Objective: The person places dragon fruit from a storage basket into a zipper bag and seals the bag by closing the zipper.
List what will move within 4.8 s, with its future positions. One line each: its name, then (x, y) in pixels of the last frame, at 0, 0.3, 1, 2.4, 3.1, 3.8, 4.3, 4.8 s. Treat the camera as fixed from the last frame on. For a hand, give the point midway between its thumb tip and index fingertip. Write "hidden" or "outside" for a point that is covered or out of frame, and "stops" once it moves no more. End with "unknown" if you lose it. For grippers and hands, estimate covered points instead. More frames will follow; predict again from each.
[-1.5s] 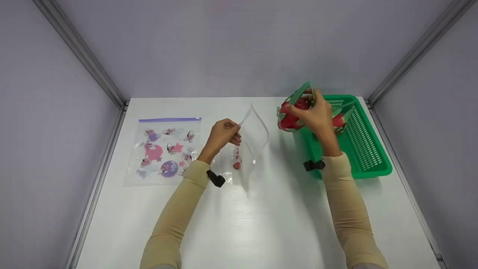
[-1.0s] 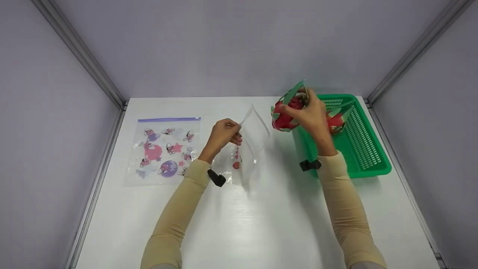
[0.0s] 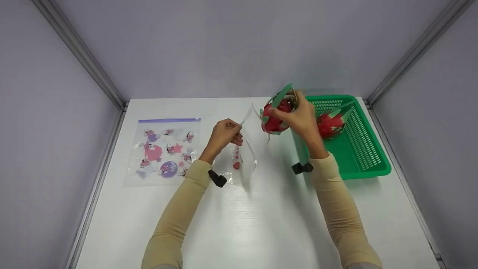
red dragon fruit: (277, 116) (274, 117) (268, 123) (259, 131) (258, 135) (259, 139) (258, 142) (257, 145)
right hand: (278, 103) (274, 104) (269, 109) (259, 118) (258, 122) (257, 128) (256, 131) (256, 133)

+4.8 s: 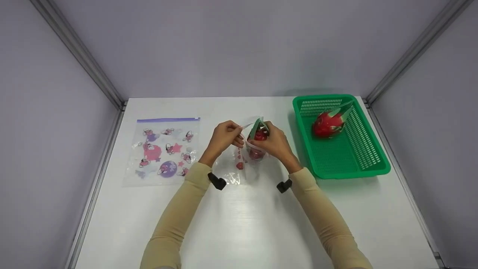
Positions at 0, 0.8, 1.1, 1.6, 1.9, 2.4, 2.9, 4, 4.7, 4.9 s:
red dragon fruit: (257, 144) (256, 146) (254, 147) (250, 148) (249, 148) (249, 149) (248, 150) (245, 151) stops
left hand: (243, 129) (243, 131) (243, 131) (239, 129) (238, 128) (236, 127) (234, 119) (240, 122) (232, 121) (232, 121)
right hand: (255, 132) (255, 135) (255, 133) (254, 136) (254, 140) (255, 140) (253, 141) (252, 148) (258, 144) (261, 142)

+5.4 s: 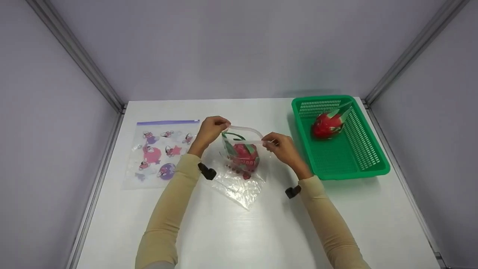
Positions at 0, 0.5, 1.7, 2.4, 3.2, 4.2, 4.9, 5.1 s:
red dragon fruit: (244, 156) (245, 157) (246, 155) (245, 153) (244, 152) (243, 147) stops
clear zipper bag with pink seal: (241, 165) (240, 165) (241, 160) (241, 155) (242, 149) (243, 140) stops
left hand: (230, 124) (226, 124) (219, 125) (217, 124) (213, 120) (210, 116) (207, 113) (207, 112)
right hand: (264, 141) (266, 139) (270, 136) (273, 132) (276, 125) (280, 117) (281, 112) (281, 113)

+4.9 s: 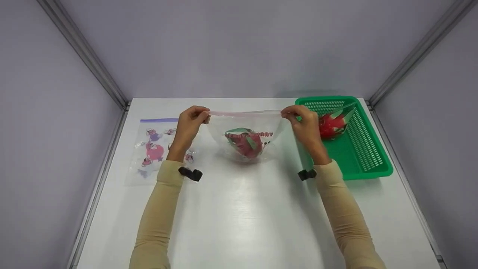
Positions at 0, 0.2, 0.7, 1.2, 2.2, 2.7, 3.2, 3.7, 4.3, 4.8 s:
left hand: (210, 111) (210, 110) (210, 110) (208, 112) (219, 101) (248, 100) (267, 102) (278, 108) stops

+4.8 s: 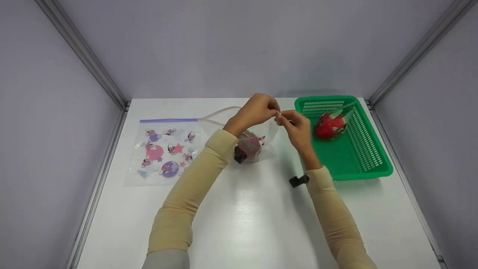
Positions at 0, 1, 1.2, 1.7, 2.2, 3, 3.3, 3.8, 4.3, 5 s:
left hand: (280, 112) (276, 114) (275, 113) (272, 114) (271, 115) (264, 115) (261, 116) (257, 116) (256, 116) (253, 117)

